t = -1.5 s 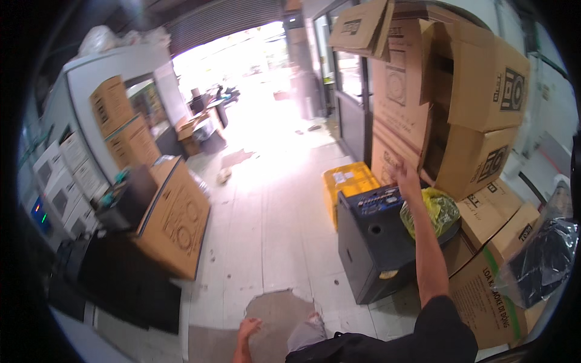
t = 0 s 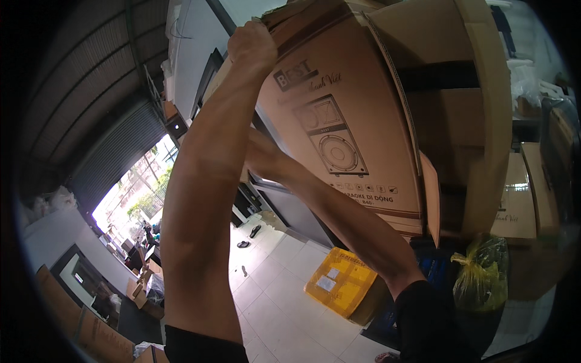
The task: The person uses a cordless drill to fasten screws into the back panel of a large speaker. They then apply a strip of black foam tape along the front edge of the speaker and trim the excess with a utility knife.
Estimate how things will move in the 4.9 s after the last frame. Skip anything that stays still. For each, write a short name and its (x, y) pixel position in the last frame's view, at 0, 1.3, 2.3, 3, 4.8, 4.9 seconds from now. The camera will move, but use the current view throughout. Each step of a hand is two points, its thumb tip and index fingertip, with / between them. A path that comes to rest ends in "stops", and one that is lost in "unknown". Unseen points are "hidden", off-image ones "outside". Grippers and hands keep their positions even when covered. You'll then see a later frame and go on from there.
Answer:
folded brown cardboard box with loose flaps: (223, 71) (73, 290) (185, 168) (326, 112) hidden hidden
right hand: (218, 136)/(208, 131) (181, 59)/(207, 41) (259, 16)/(254, 19) (496, 319)/(489, 304) unknown

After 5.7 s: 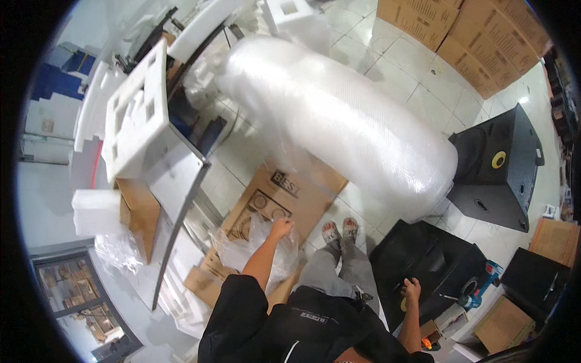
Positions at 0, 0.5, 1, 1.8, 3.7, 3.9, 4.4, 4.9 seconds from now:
large bubble wrap roll: (340, 125) (340, 117) (323, 111) (341, 97) (443, 104) stops
long flattened BEST cardboard box: (277, 209) (277, 209) (277, 209) (277, 209) (277, 209) (277, 209) (276, 192) (281, 187)
left hand: (292, 223)/(291, 223) (272, 108)/(269, 109) (216, 65)/(216, 59) (174, 79)/(172, 87) unknown
right hand: (406, 279)/(413, 277) (418, 196)/(427, 202) (455, 196)/(457, 205) (452, 74)/(460, 84) (409, 175)/(410, 179) (395, 171)/(396, 174) (341, 166)/(351, 160) (340, 152)/(345, 151)

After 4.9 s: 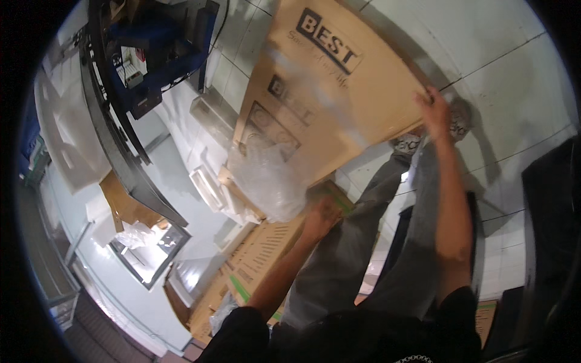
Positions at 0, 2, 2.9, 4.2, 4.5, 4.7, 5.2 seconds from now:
long flattened BEST cardboard box: (313, 100) (52, 277) outside outside hidden hidden hidden

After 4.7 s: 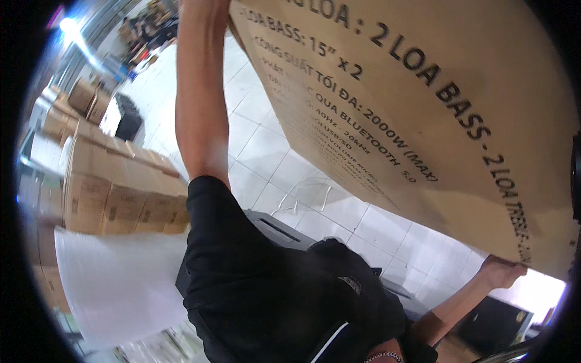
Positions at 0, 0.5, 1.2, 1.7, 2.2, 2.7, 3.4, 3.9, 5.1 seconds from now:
long flattened BEST cardboard box: (409, 127) (263, 88) (240, 143) stops
large black speaker with blue panel and yellow cone: (272, 231) (272, 231) (272, 231) (272, 231) (180, 331) (185, 240) (202, 231) (238, 242) (241, 208)
right hand: (524, 273)/(531, 241) outside (371, 166)/(371, 163) (340, 129)/(342, 129) (311, 197)/(307, 194) (286, 182)/(285, 182) (217, 228)/(202, 219) (220, 230)/(230, 221) (217, 212)/(219, 209)

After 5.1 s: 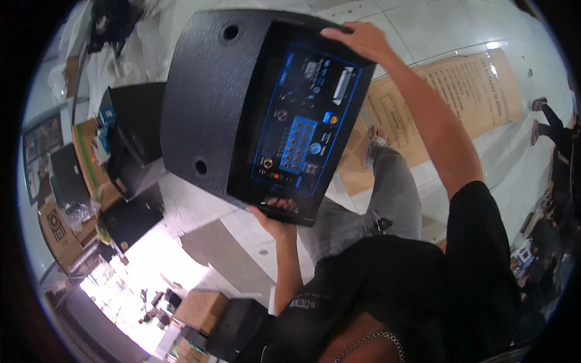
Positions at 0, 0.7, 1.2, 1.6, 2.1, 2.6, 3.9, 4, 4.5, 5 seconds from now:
large black speaker with blue panel and yellow cone: (263, 116) (268, 136) (271, 143) (268, 135) (278, 141) (263, 141) (229, 137) (260, 127) (344, 92) (350, 104)
left hand: (247, 212)/(273, 206) (282, 245)/(311, 233) (216, 213)/(223, 219) (193, 168)/(208, 174) (196, 187)/(204, 193) (172, 203)/(180, 214) (200, 195)/(197, 200) (261, 169)/(242, 185) (438, 118)/(427, 123) (449, 116)/(437, 124)
right hand: (323, 34)/(339, 35) (294, 54)/(312, 41) (336, 133)/(343, 100) (338, 216)/(337, 203) (356, 218)/(353, 210) (348, 227)/(344, 216) (352, 210)/(356, 187) (367, 198)/(366, 179) (416, 153)/(397, 145) (435, 138)/(429, 135)

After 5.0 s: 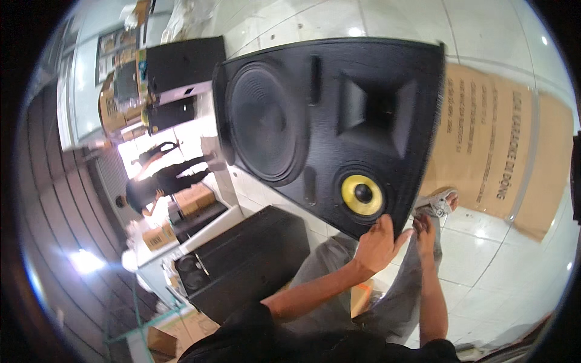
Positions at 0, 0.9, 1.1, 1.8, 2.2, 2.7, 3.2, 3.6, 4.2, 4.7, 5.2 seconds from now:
large black speaker with blue panel and yellow cone: (327, 136) (295, 143) (300, 151) (291, 132) (302, 130) (293, 105) stops
left hand: (406, 229)/(386, 224) (241, 145)/(238, 154) (247, 157)/(245, 167) (244, 149)/(243, 157) (245, 153)/(243, 155) (276, 256)/(278, 253) (238, 219)/(244, 219) (147, 197)/(148, 193) (107, 200)/(103, 197) (105, 168)/(104, 164) (149, 119)/(153, 119)
right hand: (418, 220)/(420, 211) (452, 202)/(473, 209) (463, 195)/(485, 201) (456, 197)/(476, 208) (453, 191)/(476, 202) (430, 198)/(459, 213) (278, 195)/(286, 192) (268, 175)/(273, 176) (169, 112)/(172, 108) (158, 80)/(161, 76) (152, 50)/(153, 46)

